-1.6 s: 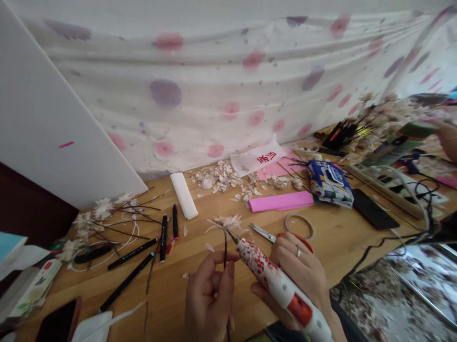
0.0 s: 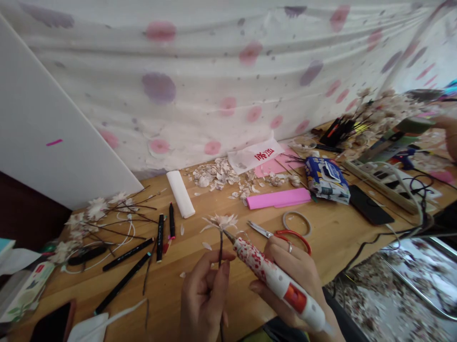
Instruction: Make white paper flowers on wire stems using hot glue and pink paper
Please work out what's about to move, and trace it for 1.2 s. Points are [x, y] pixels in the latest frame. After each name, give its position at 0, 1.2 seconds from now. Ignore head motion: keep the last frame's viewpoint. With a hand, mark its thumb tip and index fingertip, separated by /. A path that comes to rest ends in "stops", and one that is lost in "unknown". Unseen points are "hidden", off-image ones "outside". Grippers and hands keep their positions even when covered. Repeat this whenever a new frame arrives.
white paper flower on wire stem: [221, 237] [157, 241]
white hot glue gun with red floral pattern: [275, 277] [337, 229]
left hand: [226, 257]/[229, 258] [165, 249]/[168, 247]
right hand: [247, 278]/[266, 277] [355, 235]/[411, 238]

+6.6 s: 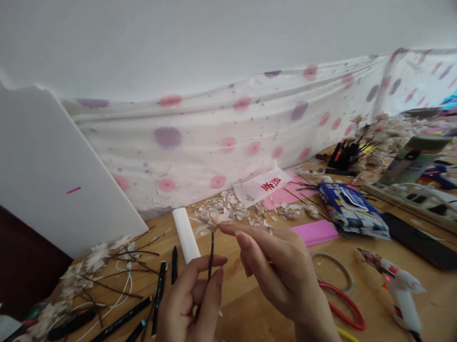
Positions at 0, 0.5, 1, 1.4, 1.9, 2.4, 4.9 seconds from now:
white paper flower on wire stem: hidden hidden [202, 235] [202, 238] [207, 239] [210, 237] [153, 238]
right hand: [237, 238]/[215, 230] [244, 241]/[220, 235] [257, 232]/[241, 230] [220, 248]/[206, 236] [221, 250]/[206, 236] [221, 250]/[209, 229] unknown

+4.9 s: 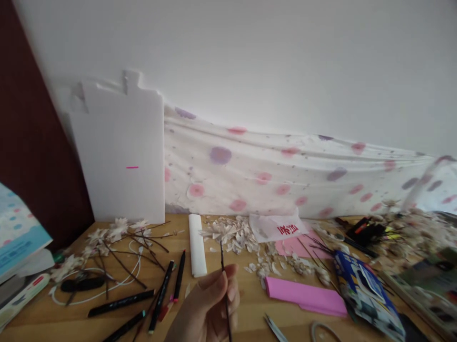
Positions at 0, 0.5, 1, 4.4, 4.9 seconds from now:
white paper flower on wire stem: [221, 251] [249, 284] [269, 315] hidden [250, 291]
left hand: [225, 274]/[234, 270] [253, 333]/[259, 331] outside unknown

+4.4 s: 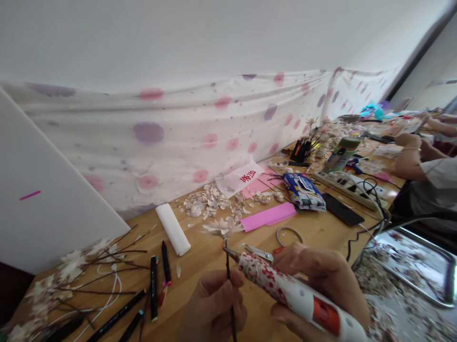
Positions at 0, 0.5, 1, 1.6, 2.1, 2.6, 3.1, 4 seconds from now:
white paper flower on wire stem: hidden [207, 244] [221, 245] [148, 295] [115, 326] [145, 266] [187, 230] [199, 227]
white hot glue gun with red floral pattern: [296, 296] [335, 246] [332, 243] [330, 240] stops
small white petal: hidden hidden hidden [183, 324] [190, 301] [201, 266] [218, 207] [204, 191]
right hand: [273, 309]/[292, 269] [318, 242]/[330, 242] unknown

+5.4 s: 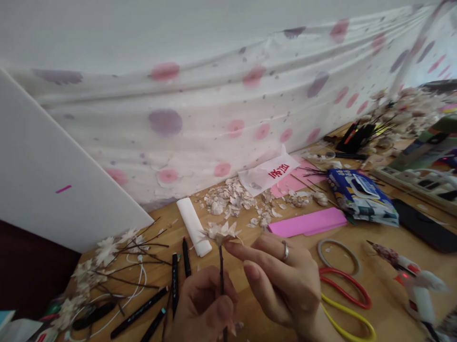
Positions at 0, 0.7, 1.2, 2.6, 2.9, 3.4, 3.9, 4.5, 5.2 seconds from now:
white paper flower on wire stem: [221, 253] [221, 252] [224, 253] [225, 254] [224, 253] [225, 254] [221, 253] [217, 261] [214, 265]
left hand: [226, 298]/[232, 303] [228, 298]/[236, 304] [232, 300]/[243, 301] [235, 300]/[244, 304] [237, 296]/[243, 301] [237, 299]/[243, 304] [233, 293]/[238, 304] [220, 309]/[238, 309] [229, 307]/[237, 300]
right hand: [247, 257]/[227, 249] [245, 254]/[225, 245] [252, 254]/[229, 246] [249, 256]/[229, 252] [247, 259]/[226, 253] [249, 261]/[228, 254] [238, 269]/[220, 259] [241, 243]/[222, 260] [261, 264]/[268, 267]

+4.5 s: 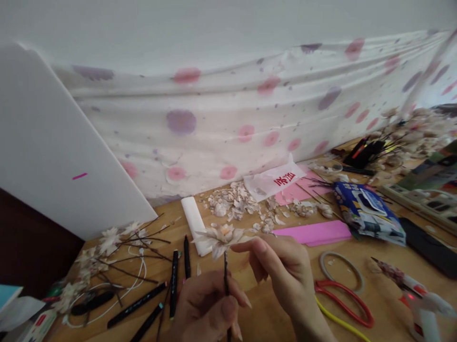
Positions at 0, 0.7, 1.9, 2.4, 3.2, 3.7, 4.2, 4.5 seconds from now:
white paper flower on wire stem: [226, 256] [224, 259] [158, 285] outside outside outside outside outside
left hand: [230, 300]/[244, 305] [238, 299]/[243, 296] [205, 282]/[206, 267] [189, 282]/[198, 294] [206, 294]/[195, 310] [206, 300]/[196, 319] [205, 303]/[191, 332] [202, 305]/[190, 326]
right hand: [252, 240]/[231, 255] [273, 259]/[278, 264] [249, 269]/[217, 292] [239, 320]/[199, 293] [249, 294]/[205, 327] [257, 319]/outside [262, 328]/outside [258, 331]/outside

